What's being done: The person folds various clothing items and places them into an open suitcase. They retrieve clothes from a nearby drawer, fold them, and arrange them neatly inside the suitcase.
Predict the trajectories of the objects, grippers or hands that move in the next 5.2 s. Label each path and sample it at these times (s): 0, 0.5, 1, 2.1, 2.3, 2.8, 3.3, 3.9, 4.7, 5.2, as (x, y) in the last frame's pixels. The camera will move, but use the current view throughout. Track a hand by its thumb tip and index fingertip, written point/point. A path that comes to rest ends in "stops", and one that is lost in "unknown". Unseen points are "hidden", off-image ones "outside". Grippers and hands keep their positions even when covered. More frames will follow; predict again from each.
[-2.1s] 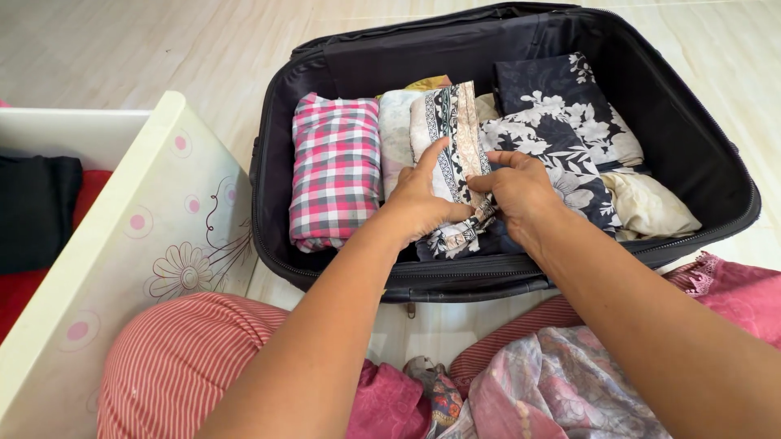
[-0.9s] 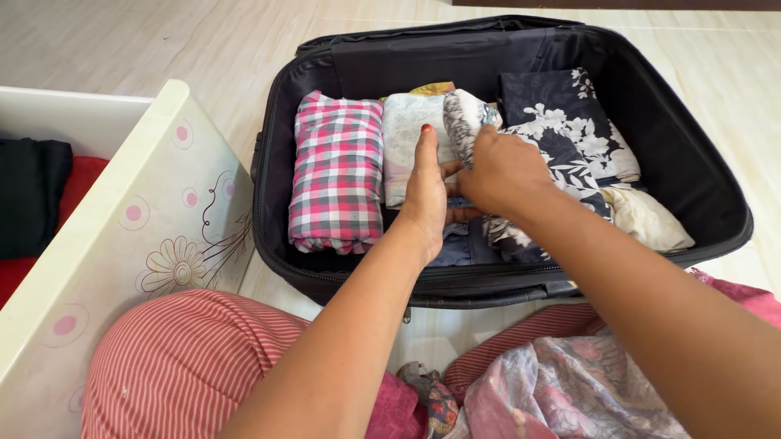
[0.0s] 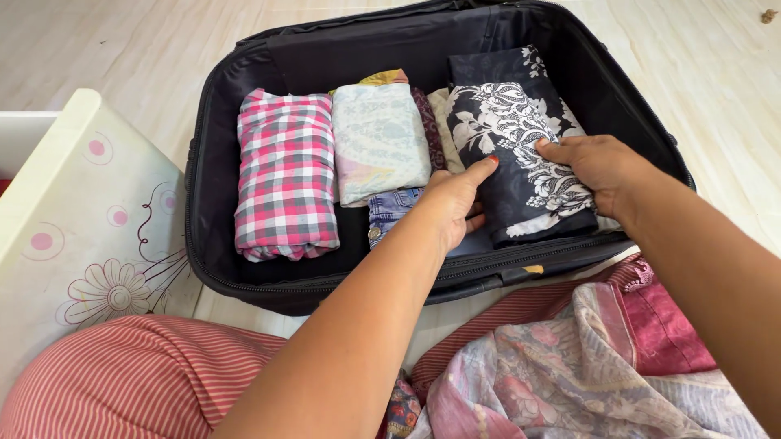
black and white patterned garment: (519, 161) (511, 160) (508, 156) (424, 107) (428, 106) (440, 96) (436, 107) (436, 96) (434, 100) (437, 103)
left hand: (495, 159)/(482, 173) (496, 161)/(465, 175) (494, 180)/(490, 114) (423, 136)/(400, 70) (422, 139)/(402, 72) (406, 136)/(387, 108) (405, 137)/(385, 104) (472, 168)/(497, 133) (478, 179)/(482, 130) (451, 183)/(470, 128)
right hand: (537, 143)/(532, 153) (533, 142)/(523, 157) (532, 140)/(524, 155) (447, 96)/(448, 95) (452, 99)/(460, 87) (473, 100)/(478, 82) (453, 103)/(458, 94) (479, 87)/(479, 59) (423, 86)/(423, 55) (434, 100)/(442, 67)

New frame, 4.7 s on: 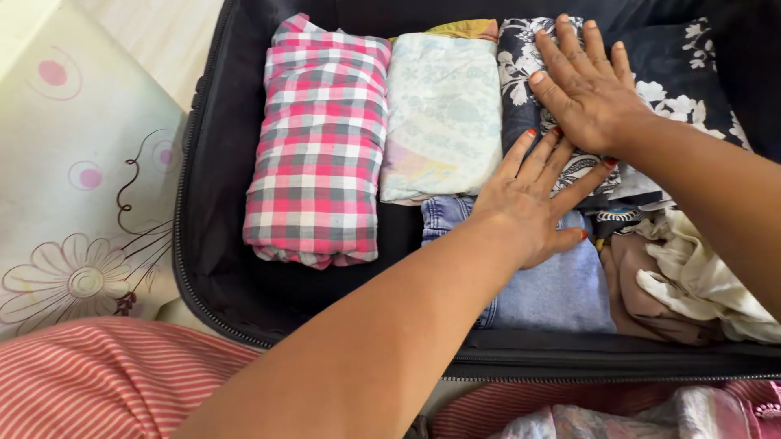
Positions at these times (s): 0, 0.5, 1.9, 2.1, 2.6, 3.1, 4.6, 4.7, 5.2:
black and white patterned garment: (552, 110) (556, 115) (553, 144) stops
left hand: (582, 234)/(606, 164) (547, 236)/(596, 164) (331, 277)/(336, 168) (336, 251)/(340, 156) (342, 282)/(332, 184) (348, 322)/(325, 244) (339, 318)/(324, 243) stops
right hand: (534, 80)/(540, 31) (543, 105)/(561, 54) (602, 304)/(606, 240) (603, 308)/(613, 248) (595, 310)/(607, 251) (591, 310)/(592, 263) (584, 314)/(577, 288) stops

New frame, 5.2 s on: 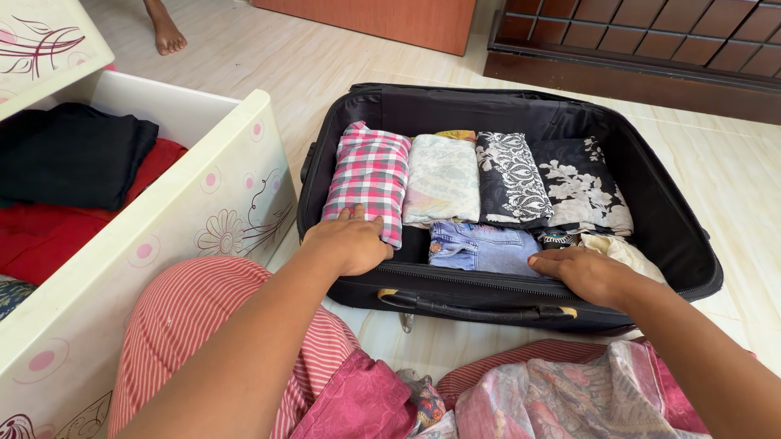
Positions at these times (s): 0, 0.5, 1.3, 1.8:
left hand: (388, 250)/(377, 216) (391, 249)/(379, 217) (389, 245)/(382, 214) (362, 229)/(364, 205)

